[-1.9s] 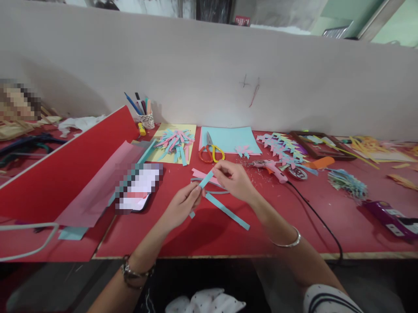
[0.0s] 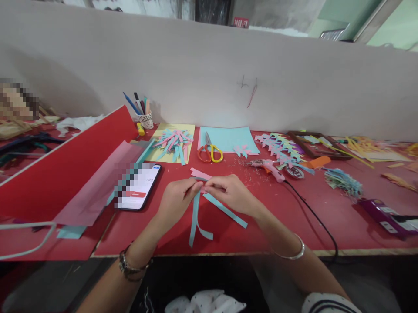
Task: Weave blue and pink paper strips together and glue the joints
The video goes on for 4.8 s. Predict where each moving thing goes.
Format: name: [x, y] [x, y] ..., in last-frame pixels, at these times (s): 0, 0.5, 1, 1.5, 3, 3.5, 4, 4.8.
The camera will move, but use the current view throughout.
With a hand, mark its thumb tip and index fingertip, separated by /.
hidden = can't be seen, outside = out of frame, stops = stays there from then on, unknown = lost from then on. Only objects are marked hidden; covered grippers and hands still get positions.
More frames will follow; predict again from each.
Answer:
interlocked blue and pink paper strips: [198, 193] [180, 188] [199, 197] [198, 197] [188, 174] stops
folded blue paper strip: [225, 210] [225, 210] [225, 210] [225, 210] [259, 166] [232, 134] [214, 142] [234, 126]
left hand: [201, 183]/[188, 198] [182, 178]/[170, 195] [203, 184]/[187, 200] [198, 190]/[188, 203] [187, 167]/[182, 181] [188, 169]/[187, 178] [191, 172]/[193, 179] [188, 171]/[190, 176]
right hand: [203, 188]/[204, 195] [234, 179]/[236, 188] [200, 194]/[200, 195] [207, 185]/[211, 192] [272, 172]/[271, 185] [232, 137]/[233, 135] [213, 143]/[216, 146] [237, 125]/[236, 129]

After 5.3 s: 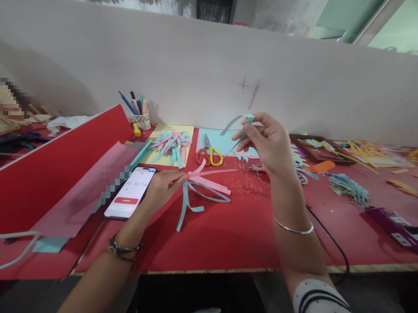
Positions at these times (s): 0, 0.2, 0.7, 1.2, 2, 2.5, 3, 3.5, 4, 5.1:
folded blue paper strip: [240, 122] [226, 133] [196, 167] [203, 177] [197, 182] [192, 183] [199, 179] [199, 186] [198, 186] [198, 192]
left hand: [185, 177]/[187, 181] [185, 177]/[187, 181] [186, 177]/[188, 179] [187, 176]/[187, 177] [193, 171]/[190, 174] [195, 171]/[189, 174] [195, 167]/[190, 172] [196, 170]/[189, 175] [196, 170]/[193, 174] [197, 170]/[186, 185]
right hand: [245, 121]/[241, 124] [223, 131]/[226, 136] [193, 158]/[195, 161] [198, 167]/[198, 160] [197, 159]/[193, 164] [196, 163]/[193, 169] [197, 163]/[192, 169] [199, 165]/[198, 170] [197, 166]/[195, 173] [195, 167]/[191, 173]

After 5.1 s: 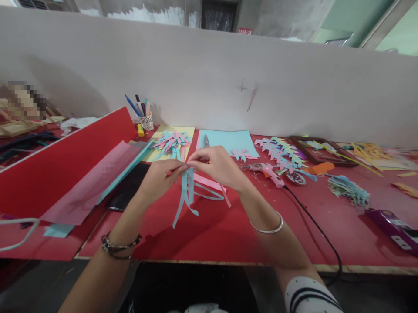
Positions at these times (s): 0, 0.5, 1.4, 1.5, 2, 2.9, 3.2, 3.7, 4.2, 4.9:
interlocked blue and pink paper strips: [185, 175] [187, 176] [194, 170] [196, 171] [198, 170] [195, 172] [196, 172] [198, 174] [191, 181] [191, 184]
folded blue paper strip: [191, 185] [194, 188] [202, 177] [204, 179] [205, 172] [203, 179] [204, 178] [207, 177] [198, 199] [197, 206]
left hand: [191, 165]/[181, 179] [192, 168]/[186, 178] [197, 178]/[193, 175] [202, 183]/[198, 177] [202, 179]/[201, 183] [203, 178]/[198, 169] [202, 177]/[196, 172] [196, 192]/[196, 205] [198, 171]/[197, 175] [200, 180]/[195, 190]
right hand: [189, 163]/[186, 168] [190, 162]/[189, 167] [201, 150]/[204, 155] [202, 150]/[204, 155] [202, 150]/[205, 155] [203, 150]/[205, 155] [203, 150]/[205, 155] [207, 147]/[211, 152] [191, 167]/[193, 172] [198, 178]/[201, 182]

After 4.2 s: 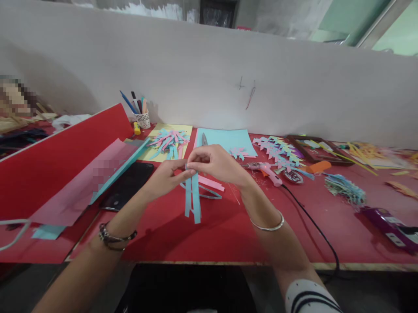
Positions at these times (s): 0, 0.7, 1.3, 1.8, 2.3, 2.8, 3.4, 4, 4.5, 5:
interlocked blue and pink paper strips: [188, 179] [189, 183] [193, 194] [191, 192] [185, 181] [180, 173] [179, 169] stops
folded blue paper strip: [196, 198] [195, 205] [198, 220] [191, 223] [193, 212] [186, 209] [183, 205] [183, 204] [181, 206] [180, 207]
folded blue paper strip: [208, 194] [208, 194] [208, 194] [208, 192] [207, 190] [206, 193] [224, 169] [226, 162] [223, 170] [235, 172]
left hand: [196, 169]/[195, 173] [198, 178]/[193, 188] [200, 188]/[199, 193] [198, 190]/[197, 193] [193, 178]/[190, 179] [189, 167]/[184, 171] [187, 165]/[181, 170] stops
right hand: [189, 165]/[190, 170] [195, 176]/[198, 180] [204, 187]/[206, 192] [208, 203]/[207, 202] [212, 197]/[211, 194] [221, 199]/[210, 192] [226, 174]/[228, 178] [232, 168]/[234, 165] [224, 182]/[222, 167] [244, 158]/[244, 161]

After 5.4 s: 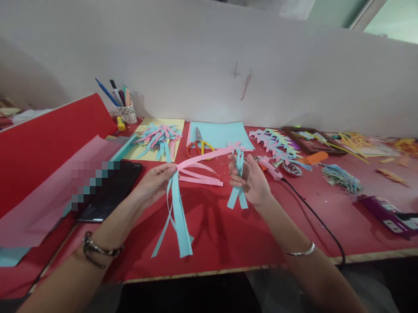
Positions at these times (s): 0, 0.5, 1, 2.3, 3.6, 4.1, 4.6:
interlocked blue and pink paper strips: [174, 172] [178, 176] [180, 176] [186, 180] [189, 183] stops
folded blue paper strip: [180, 216] [187, 214] [192, 208] [199, 207] [198, 210] [203, 208] [206, 214]
folded blue paper strip: [238, 179] [237, 179] [235, 178] [221, 193] [215, 196] [216, 191] [211, 200]
left hand: [185, 168]/[177, 170] [187, 172]/[182, 174] [187, 175]/[184, 174] [193, 176]/[190, 176] [195, 176]/[193, 180] [195, 177]/[193, 180] [197, 177]/[197, 178]
right hand: [241, 153]/[231, 159] [233, 160]/[235, 169] [231, 169]/[234, 168] [213, 174]/[209, 180] [203, 185]/[203, 204] [206, 179]/[204, 190] [199, 187]/[202, 205]

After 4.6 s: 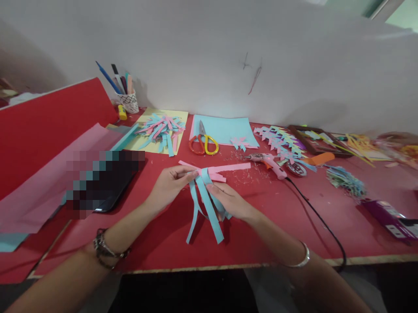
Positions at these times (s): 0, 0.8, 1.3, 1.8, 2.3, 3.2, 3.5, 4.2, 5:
interlocked blue and pink paper strips: [195, 178] [195, 179] [195, 180] [189, 176] [173, 160] [200, 179] [200, 179] [199, 182] [207, 209]
folded blue paper strip: [210, 210] [210, 207] [209, 211] [201, 205] [192, 182] [204, 209] [200, 211] [199, 218] [223, 244]
folded blue paper strip: [215, 196] [215, 202] [216, 205] [207, 197] [197, 181] [216, 210] [214, 208] [214, 213] [237, 241]
left hand: [202, 172]/[201, 173] [202, 173]/[200, 175] [204, 175]/[203, 176] [199, 169]/[195, 173] [180, 154]/[178, 156] [214, 186]/[213, 175] [212, 189]/[211, 188] [220, 201]/[210, 208] [212, 202]/[211, 197]
right hand: [203, 182]/[205, 200] [203, 181]/[204, 194] [202, 182]/[207, 196] [199, 188]/[205, 204] [210, 208]/[217, 224] [213, 174]/[218, 186] [215, 173]/[219, 185] [214, 173]/[221, 185] [219, 201]/[224, 211]

